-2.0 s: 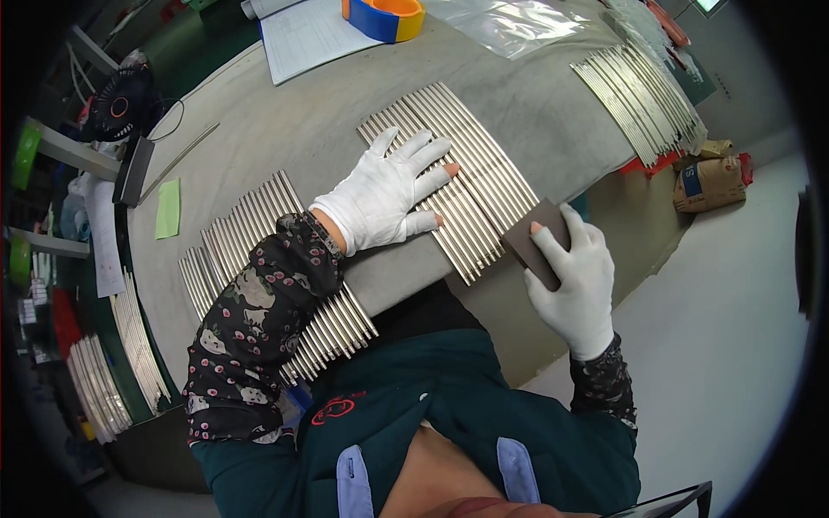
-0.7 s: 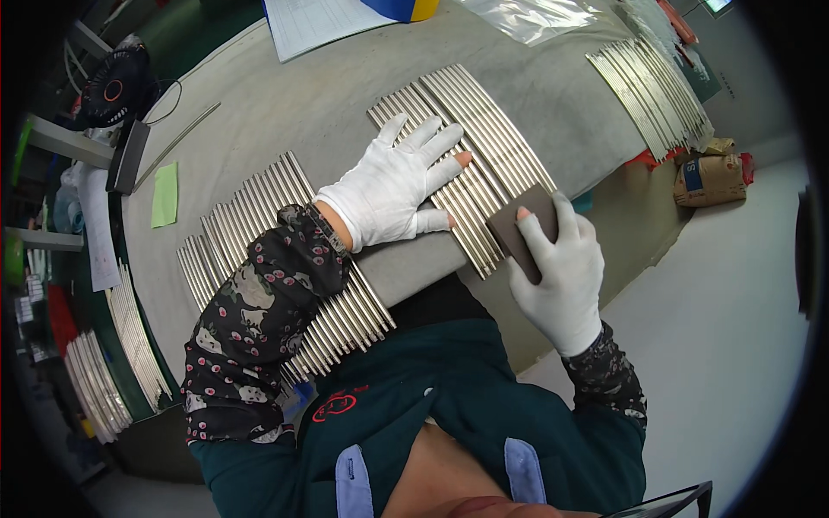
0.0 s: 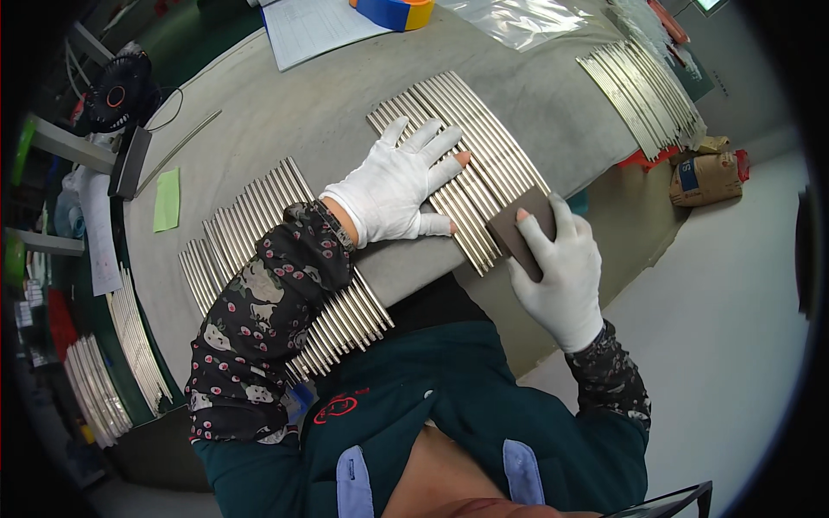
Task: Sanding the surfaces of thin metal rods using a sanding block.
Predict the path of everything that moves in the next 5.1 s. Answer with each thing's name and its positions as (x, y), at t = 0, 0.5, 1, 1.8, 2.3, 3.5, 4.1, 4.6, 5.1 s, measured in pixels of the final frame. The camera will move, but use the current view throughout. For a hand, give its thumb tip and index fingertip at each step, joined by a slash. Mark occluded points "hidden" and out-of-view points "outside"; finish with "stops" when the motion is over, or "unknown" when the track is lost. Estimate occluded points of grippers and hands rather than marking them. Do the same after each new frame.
dark brown sanding block: (523, 231) (491, 188) (518, 276) (532, 274) (533, 275) (565, 268) (572, 248) (552, 274) (555, 261)
batch of thin metal rods: (464, 168) (454, 163) (466, 167) (464, 168) (463, 168) (481, 155) (491, 147) stops
batch of thin metal rods: (308, 259) (308, 259) (308, 259) (308, 259) (308, 259) (308, 259) (301, 266) (367, 225) (382, 220)
left hand: (453, 233)/(460, 152) (449, 229)/(459, 147) (448, 215)/(455, 146) unknown
right hand: (517, 261)/(522, 213) (484, 223)/(491, 176) (509, 309)/(518, 264) (520, 304)/(533, 261) (523, 305)/(539, 262) (551, 295)/(568, 255) (562, 274)/(577, 228) (542, 302)/(559, 256) (544, 290)/(559, 244)

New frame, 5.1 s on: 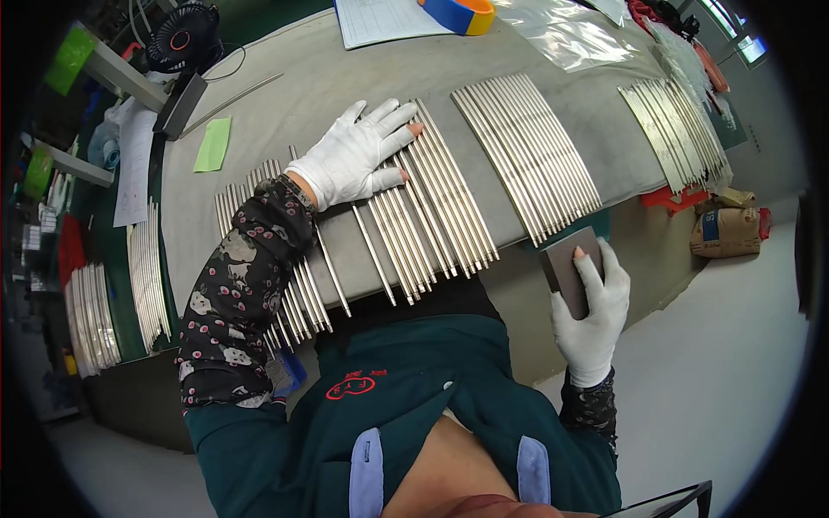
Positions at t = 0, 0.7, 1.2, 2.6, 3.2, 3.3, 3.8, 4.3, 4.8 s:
dark brown sanding block: (574, 269) (570, 272) (549, 266) (553, 286) (548, 264) (544, 262) (559, 280) (516, 231) (546, 292)
batch of thin metal rods: (421, 202) (433, 203) (430, 204) hidden hidden hidden (440, 202) stops
left hand: (407, 181)/(417, 123) (440, 168)/(449, 112) (436, 169)/(446, 115) unknown
right hand: (559, 297)/(580, 253) (554, 299)/(578, 255) (531, 295)/(554, 250) (538, 313)/(557, 267) (531, 295)/(551, 248) (527, 292)/(547, 246) (544, 308)/(564, 264) (503, 262)/(516, 216) (531, 318)/(549, 272)

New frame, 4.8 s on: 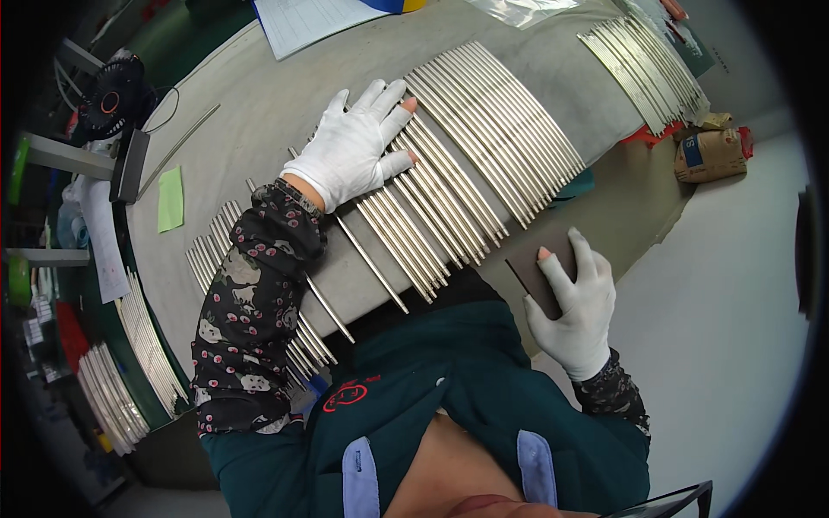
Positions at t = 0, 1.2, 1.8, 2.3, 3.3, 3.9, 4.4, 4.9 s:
dark brown sanding block: (543, 269) (537, 265) (491, 235) (462, 210) (518, 257) (460, 203) (519, 225) (505, 279)
batch of thin metal rods: (414, 196) hidden (412, 197) (414, 196) (414, 194) (414, 195) (404, 197) (394, 198)
right hand: (533, 297)/(543, 250) (529, 300)/(534, 250) (486, 270)/(489, 220) (461, 246)/(459, 192) (509, 295)/(514, 243) (459, 239)/(455, 185) (510, 258)/(519, 207) (494, 313)/(505, 267)

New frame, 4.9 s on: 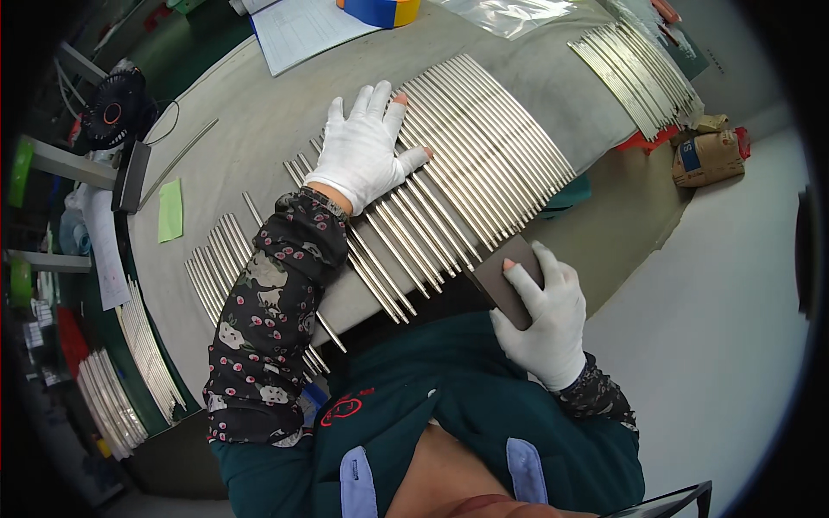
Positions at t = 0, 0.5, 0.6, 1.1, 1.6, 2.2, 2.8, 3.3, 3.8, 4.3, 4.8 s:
dark brown sanding block: (509, 280) (516, 278) (528, 264) (519, 205) (559, 220) (537, 241) (446, 300) (454, 312) (384, 365) (388, 356) (438, 314)
batch of thin metal rods: (398, 207) (388, 209) (388, 208) (404, 208) (378, 213) (407, 197) (402, 196) (377, 211) stops
batch of thin metal rods: (251, 300) (251, 300) (251, 300) (251, 300) (236, 332) (329, 262) (341, 248) (297, 282) (290, 299) (320, 258) (314, 262)
pair of thin metal rods: hidden hidden hidden hidden hidden (223, 342) (223, 342) (223, 342) (247, 334) (304, 281) hidden
right hand: (500, 315)/(509, 268) (504, 310)/(518, 264) (515, 294)/(530, 248) (512, 234)/(520, 184) (549, 244)/(562, 196) (528, 271)/(535, 220) (456, 310)/(436, 311) (465, 322)/(446, 329) (407, 375)/(376, 389) (405, 369)/(377, 377) (455, 316)/(436, 326)

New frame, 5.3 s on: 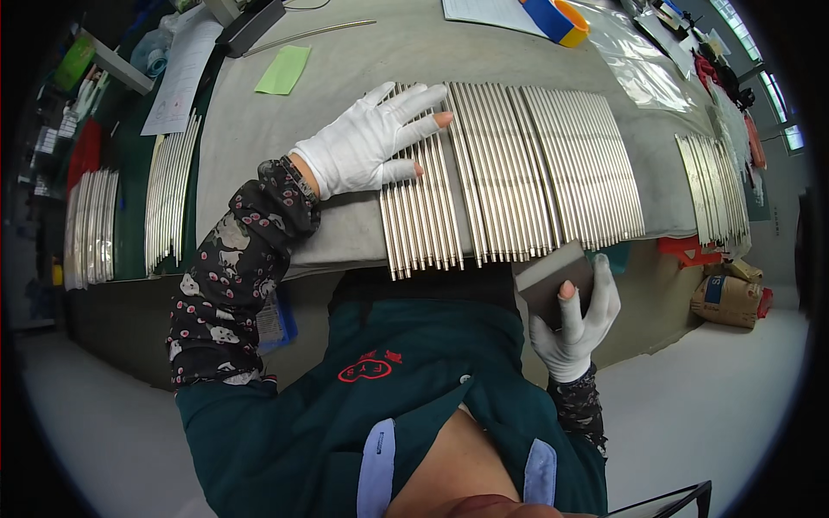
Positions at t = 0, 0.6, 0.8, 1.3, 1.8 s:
dark brown sanding block: (554, 282) (563, 234) (556, 219) stops
left hand: (423, 178)/(448, 115) (405, 188)/(427, 130) (418, 190)/(443, 129) (408, 194)/(427, 138) (425, 175)/(442, 117)
right hand: (543, 300)/(570, 280) (549, 259)/(577, 212) (546, 242)/(574, 191) (550, 254)/(573, 197) (551, 252)/(575, 193)

